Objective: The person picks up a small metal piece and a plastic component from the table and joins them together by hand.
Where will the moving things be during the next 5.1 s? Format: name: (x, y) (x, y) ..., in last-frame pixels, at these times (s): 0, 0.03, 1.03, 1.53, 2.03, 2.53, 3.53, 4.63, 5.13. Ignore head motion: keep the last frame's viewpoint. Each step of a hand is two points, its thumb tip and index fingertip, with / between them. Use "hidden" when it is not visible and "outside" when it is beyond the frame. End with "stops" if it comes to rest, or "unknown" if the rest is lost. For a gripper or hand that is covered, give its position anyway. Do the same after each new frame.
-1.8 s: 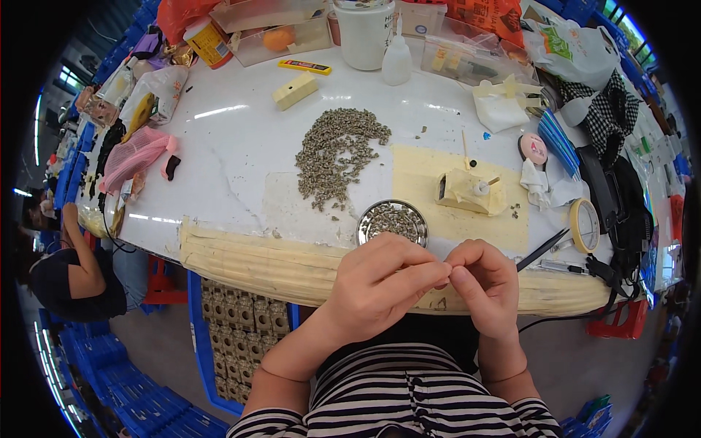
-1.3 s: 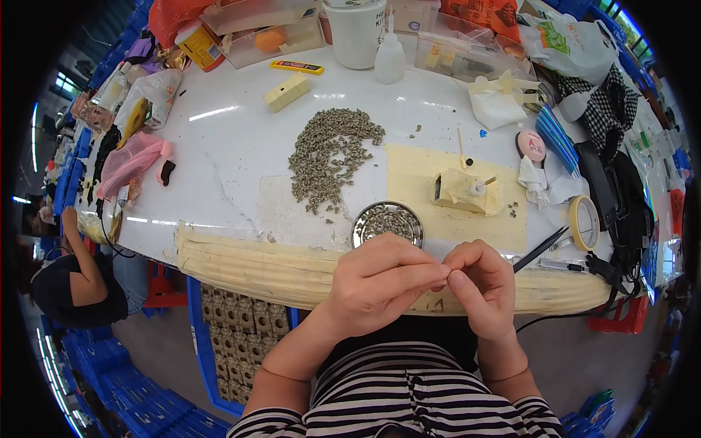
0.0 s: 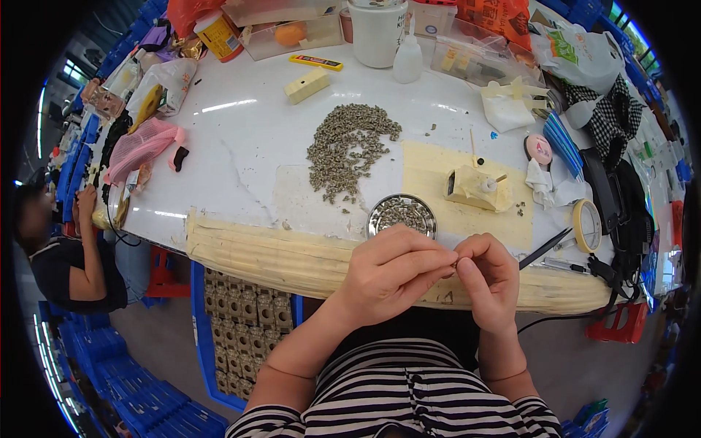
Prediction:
left hand: (446, 270)/(453, 256) (446, 271)/(452, 256) (437, 257)/(444, 249) (439, 257)/(445, 246) (436, 259)/(442, 245) (437, 262)/(441, 247) (433, 257)/(441, 241) (438, 266)/(439, 253) (437, 267)/(439, 254)
right hand: (458, 261)/(456, 261) (458, 262)/(456, 261) (453, 252)/(449, 254) (452, 253)/(450, 253) (446, 261)/(448, 257) stops

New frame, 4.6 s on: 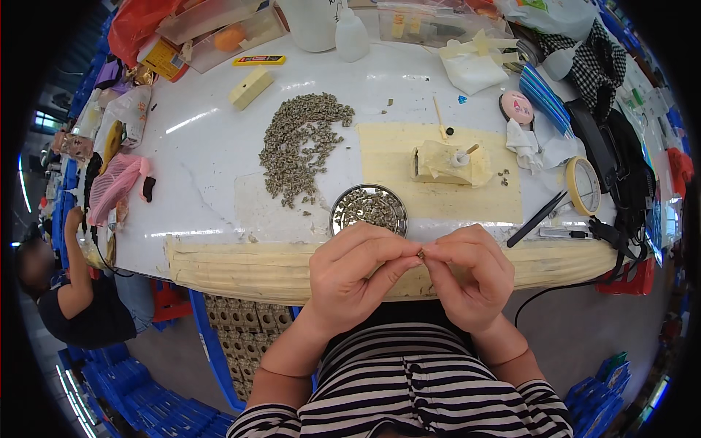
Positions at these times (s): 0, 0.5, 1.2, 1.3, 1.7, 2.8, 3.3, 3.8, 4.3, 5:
small metal piece: (421, 255) (420, 254) (420, 251) (416, 252) (405, 248) (408, 252) (407, 252) (407, 253) (405, 252) (411, 259)
short wooden applicator stick: (472, 149) (472, 149) (472, 149) (472, 149) (472, 150) (450, 235) (448, 235) (467, 222) (472, 149) (472, 149)
left hand: (414, 258)/(412, 245) (414, 259)/(413, 246) (410, 256)/(411, 244) (409, 253)/(409, 243) (399, 250)/(398, 240) (402, 255)/(399, 244) (401, 255)/(399, 244) (401, 253)/(399, 243) (400, 255)/(399, 241) (400, 257)/(409, 248)
right hand: (423, 256)/(428, 247) (424, 255)/(429, 247) (434, 250)/(436, 238) (451, 239)/(454, 225) (477, 156)/(484, 148) (461, 231)/(448, 221) (459, 231)/(447, 221) (489, 209)/(473, 205) (482, 156)/(490, 146) (414, 260)/(420, 256)

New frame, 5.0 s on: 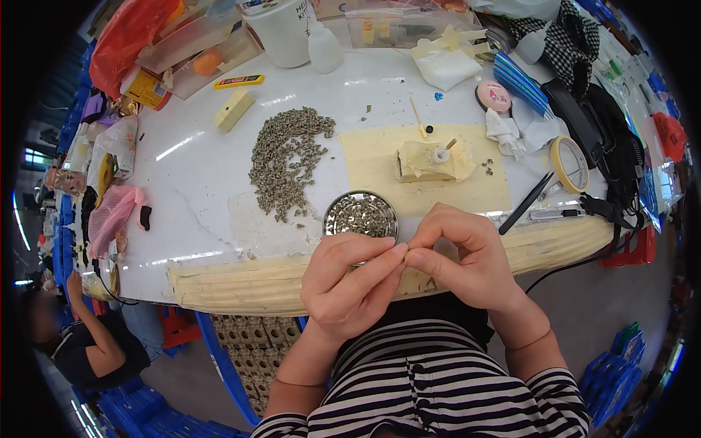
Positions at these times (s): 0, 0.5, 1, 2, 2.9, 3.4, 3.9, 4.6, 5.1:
left hand: (394, 257)/(401, 248) (401, 258)/(405, 246) (401, 259)/(405, 247) (403, 268)/(406, 253) (400, 268)/(404, 257) (403, 270)/(410, 258) (399, 270)/(406, 257) (398, 271)/(401, 259) (396, 259)/(399, 247)

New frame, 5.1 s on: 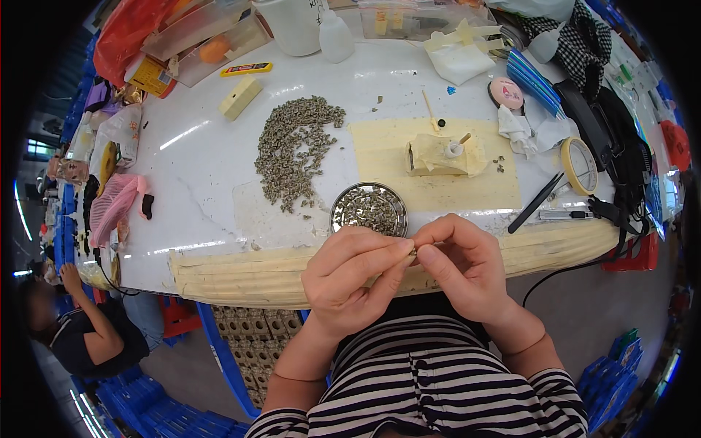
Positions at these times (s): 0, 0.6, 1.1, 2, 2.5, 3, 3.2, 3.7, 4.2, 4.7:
small metal piece: (413, 252) (403, 248) (419, 267) (417, 256) (416, 269) (414, 256) (416, 255) (419, 261) (407, 256) (418, 264)
left hand: (404, 254)/(408, 242) (396, 251)/(396, 240) (402, 267)/(415, 250) (407, 259)/(413, 250) (408, 271)/(414, 260) (407, 257)/(409, 250) (407, 259)/(411, 251) (407, 264)/(414, 253) (401, 260)/(402, 249) (405, 268)/(413, 254)

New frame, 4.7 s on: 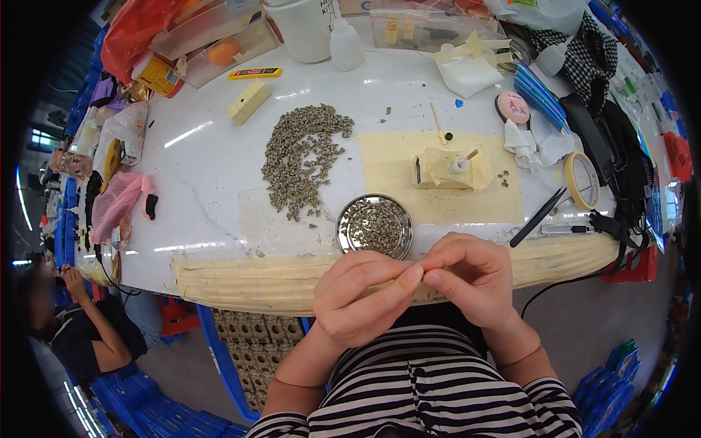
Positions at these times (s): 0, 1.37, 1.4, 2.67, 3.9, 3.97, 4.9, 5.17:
small metal piece: (422, 276) (412, 263) (412, 263) (416, 266) (413, 265) (414, 265) (376, 245) hidden
left hand: (408, 279)/(418, 266) (404, 265)/(406, 256) (404, 266)/(406, 256) (405, 269)/(410, 259) (405, 269)/(407, 258) (405, 269)/(408, 258) (369, 254)/(372, 243) (349, 246)/(353, 233)
right hand: (423, 280)/(419, 266) (413, 273)/(413, 252) (412, 274)/(412, 252) (415, 276)/(420, 255) (410, 276)/(414, 255) (410, 276)/(413, 256) (419, 267)/(417, 249) (420, 267)/(417, 251)

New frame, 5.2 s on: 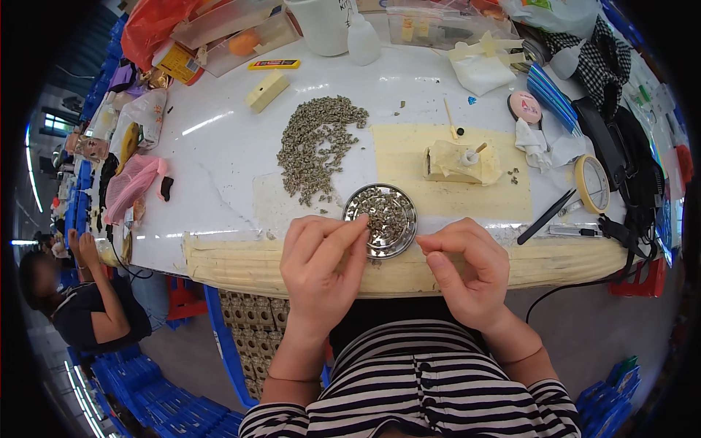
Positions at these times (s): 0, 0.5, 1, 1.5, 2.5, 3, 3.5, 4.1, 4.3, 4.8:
small metal piece: hidden hidden (330, 195) (417, 261) (423, 261) (421, 261) (422, 256) (422, 257) (415, 251) (422, 258)
left hand: (359, 233)/(363, 219) (326, 201)/(321, 197) (324, 202)/(320, 198) (411, 268)/(404, 257) (418, 269)/(414, 257) (412, 268)/(413, 256) (408, 265)/(410, 255) (409, 268)/(409, 256) (404, 261)/(402, 252) (411, 268)/(409, 259)
right hand: (427, 257)/(424, 240) (429, 255)/(425, 241) (429, 255)/(425, 241) (420, 266)/(422, 253) (423, 262)/(429, 255) (424, 260)/(428, 253) (425, 257)/(430, 250) stops

